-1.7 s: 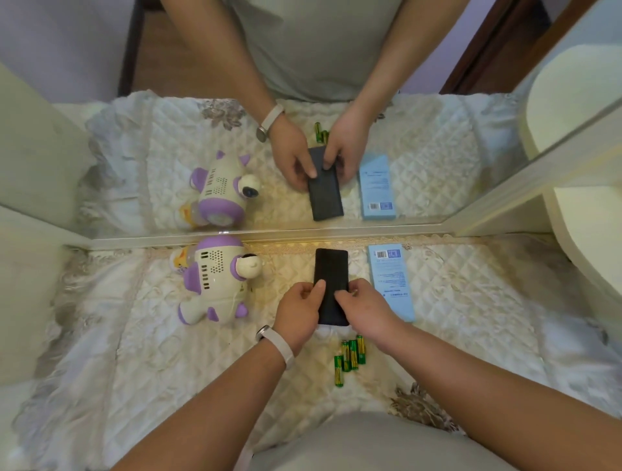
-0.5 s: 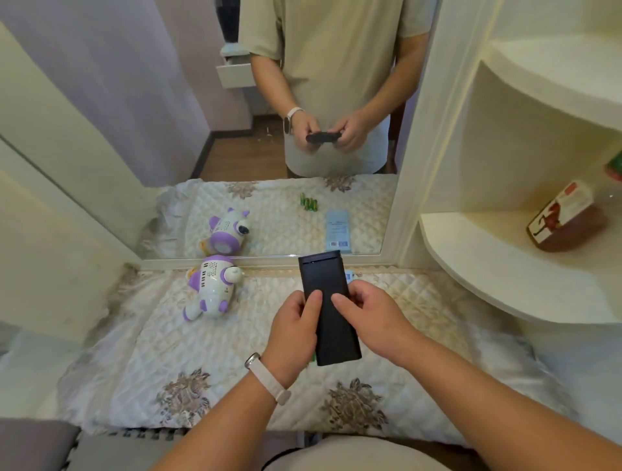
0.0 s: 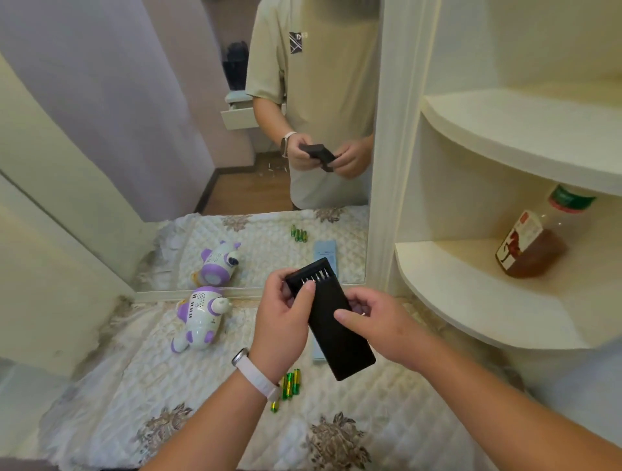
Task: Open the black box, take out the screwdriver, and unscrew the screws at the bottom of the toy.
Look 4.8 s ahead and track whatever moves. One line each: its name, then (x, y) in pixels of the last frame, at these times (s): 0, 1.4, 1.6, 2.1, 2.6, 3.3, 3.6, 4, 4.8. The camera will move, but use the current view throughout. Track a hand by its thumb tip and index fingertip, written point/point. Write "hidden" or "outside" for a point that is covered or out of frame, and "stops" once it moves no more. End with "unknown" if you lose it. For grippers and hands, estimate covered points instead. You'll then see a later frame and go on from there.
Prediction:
black box sliding cover: (335, 327) (315, 294) (313, 296) (304, 319) (282, 312) (280, 315) (272, 309) (221, 296) (221, 296)
black screwdriver bit tray: (311, 274) (277, 253) (275, 257) (241, 284) (220, 313) (227, 318) (224, 310) (222, 312) (228, 323)
silver screwdriver: hidden hidden hidden (242, 301) (214, 325) (216, 326) (216, 318) (213, 318) (218, 327)
left hand: (311, 283)/(306, 276) (275, 254)/(279, 251) (276, 258)/(279, 255) (225, 273)/(228, 266) (209, 295)/(213, 292) (224, 297)/(230, 295) (223, 291)/(228, 288) (214, 290)/(225, 287) (227, 294)/(238, 295)
right hand: (336, 313)/(329, 304) (327, 298)/(325, 302) (324, 298)/(326, 305) (315, 320)/(326, 327) (291, 317)/(297, 326) (290, 329)/(288, 317) (272, 318)/(275, 307) (221, 298)/(224, 291) (227, 310)/(233, 310)

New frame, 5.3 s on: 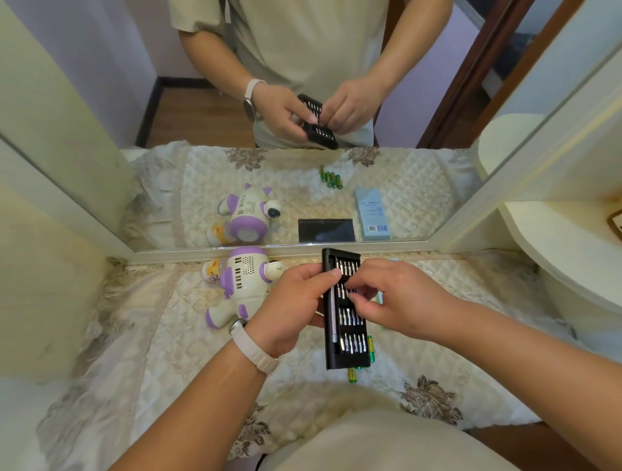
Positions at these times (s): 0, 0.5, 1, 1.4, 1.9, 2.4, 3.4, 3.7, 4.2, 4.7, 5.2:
black screwdriver bit tray: (346, 309) (341, 314) (342, 317) (347, 318) (344, 310) (351, 303) (369, 320) (369, 321) (367, 311) (364, 317) (363, 316)
silver screwdriver: (332, 315) (328, 318) (327, 320) (332, 321) (328, 313) (338, 308) (353, 334) (355, 336) (351, 328) stops
left hand: (338, 272)/(352, 276) (336, 274)/(349, 280) (337, 276)/(349, 284) (339, 278)/(352, 288) (333, 271)/(346, 278) (338, 265)/(352, 269) (354, 306)/(354, 292) (355, 305)/(355, 290) (357, 303)/(355, 284) (352, 302)/(348, 283) (352, 299)/(347, 292)
right hand: (349, 294)/(344, 292) (347, 295)/(342, 292) (348, 302)/(341, 296) (349, 301)/(342, 295) (370, 270)/(368, 276) (366, 282)/(364, 290) (368, 305)/(365, 310) (368, 307)/(364, 311) (367, 298)/(362, 301) (362, 303)/(363, 309) (360, 303)/(364, 309)

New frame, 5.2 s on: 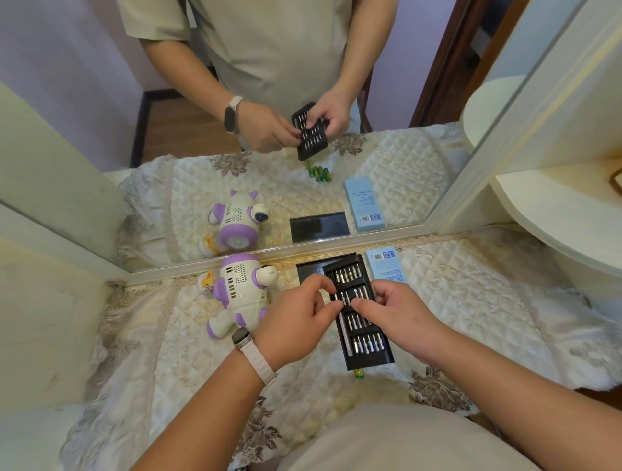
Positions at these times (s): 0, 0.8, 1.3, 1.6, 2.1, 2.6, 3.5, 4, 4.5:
black screwdriver bit tray: (358, 312) (342, 325) (324, 321) stops
silver screwdriver: (344, 328) (304, 328) (300, 317) (310, 311) (313, 317) (334, 323) (373, 303) (375, 306) (332, 294)
small metal screwdriver bit: hidden hidden hidden hidden hidden (375, 292) (377, 290) (379, 290) (314, 289)
left hand: (341, 298)/(336, 291) (302, 314)/(302, 300) (297, 305)/(296, 301) (309, 298)/(308, 295) (314, 304)/(314, 299) (335, 305)/(334, 300) (375, 303)/(401, 292) (380, 310)/(395, 303) (338, 287)/(338, 304)
right hand: (351, 300)/(356, 306) (336, 309)/(350, 325) (322, 310)/(328, 323) (325, 306)/(337, 310) (356, 313)/(343, 303) (367, 301)/(364, 290) (380, 289)/(370, 296) (380, 302)/(359, 290) (346, 298)/(343, 309)

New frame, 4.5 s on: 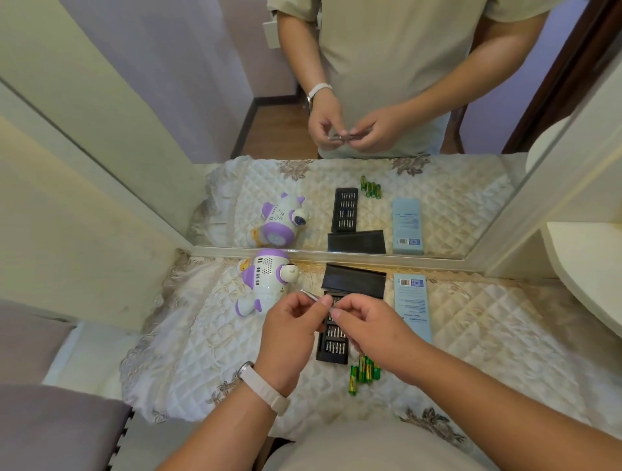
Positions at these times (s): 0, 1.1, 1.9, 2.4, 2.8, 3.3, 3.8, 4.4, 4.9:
silver screwdriver: (320, 301) (339, 285) (349, 280) (362, 257) (359, 250) (355, 250) (347, 246) (363, 244) (394, 237)
white and purple toy: (268, 281) (267, 275) (259, 254) (258, 223) (256, 215) (259, 219) (269, 223) (272, 227) (286, 223)
small metal screwdriver bit: (304, 292) (324, 278) (302, 269) (289, 246) (280, 238) (283, 241) (289, 245) (295, 248) (316, 243)
left hand: (327, 297)/(323, 312) (288, 292)/(264, 267) (271, 283)/(230, 239) (275, 266)/(227, 196) (272, 262)/(227, 185) (270, 268)/(234, 194) (284, 266)/(249, 198) (290, 273)/(250, 201) (307, 268)/(264, 193)
right hand: (332, 309)/(327, 317) (343, 286)/(340, 293) (334, 282)/(336, 286) (344, 267)/(335, 264) (338, 262)/(332, 258) (333, 260)/(335, 266) (338, 218)/(332, 231) (332, 244)/(334, 236) (360, 236)/(358, 222)

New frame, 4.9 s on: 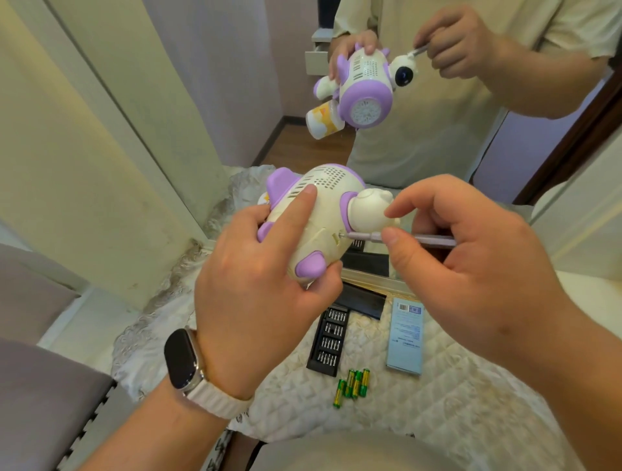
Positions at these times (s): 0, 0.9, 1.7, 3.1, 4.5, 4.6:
silver screwdriver: (413, 239) (409, 243) (403, 241) (397, 247) (396, 277) (395, 280)
white and purple toy: (316, 220) (316, 220) (317, 223) (318, 232) (316, 250) (308, 253)
small metal screwdriver bit: (347, 235) (345, 238) (342, 240) (342, 246) (344, 275) (336, 278)
left hand: (328, 261)/(304, 191) (327, 263)/(303, 191) (325, 266)/(305, 198) (327, 270)/(307, 205) (325, 295)/(308, 225) (319, 297)/(300, 227)
right hand: (384, 235)/(385, 223) (382, 244)/(381, 224) (376, 242)/(370, 218) (376, 230)/(373, 222) (386, 256)/(373, 258) (371, 266)/(363, 258)

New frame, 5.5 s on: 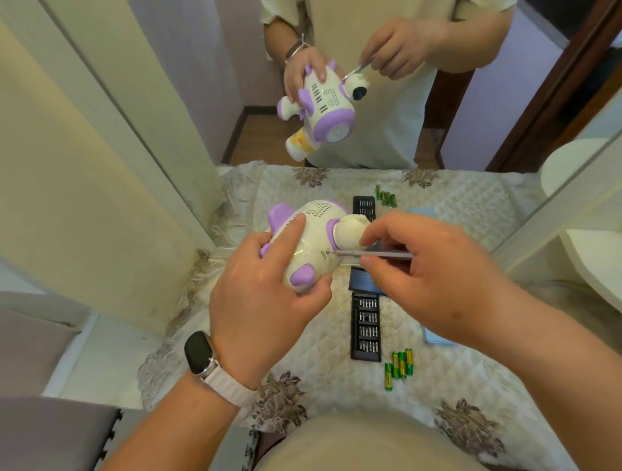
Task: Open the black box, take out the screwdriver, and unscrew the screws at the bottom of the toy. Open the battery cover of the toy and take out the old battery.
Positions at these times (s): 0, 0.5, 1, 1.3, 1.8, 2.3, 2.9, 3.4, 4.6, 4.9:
silver screwdriver: (381, 254) (356, 256) (354, 291) (347, 292) (344, 290) (333, 291) (343, 302) (396, 315) (388, 306) (393, 319)
white and purple toy: (309, 243) (287, 235) (284, 262) (289, 278) (291, 289) (284, 286) stops
small metal screwdriver bit: (333, 253) (322, 248) (342, 275) (336, 277) (332, 276) (318, 273) (324, 279) (386, 297) (384, 297) (383, 302)
left hand: (324, 275)/(298, 217) (293, 257)/(275, 208) (288, 277)/(275, 244) (296, 299)/(287, 270) (292, 321)/(292, 287) (300, 284)/(303, 270) (322, 284)/(330, 285) (354, 292)/(355, 294) (365, 283)/(365, 281) (314, 298)/(311, 286)
right hand: (359, 259)/(357, 251) (354, 258)/(350, 258) (360, 297)/(350, 292) (353, 298)/(343, 293) (352, 296)/(341, 292) (336, 289)/(325, 286) (345, 299)/(331, 295) (398, 322)/(387, 314) (385, 311)/(391, 313) (348, 322)/(352, 317)

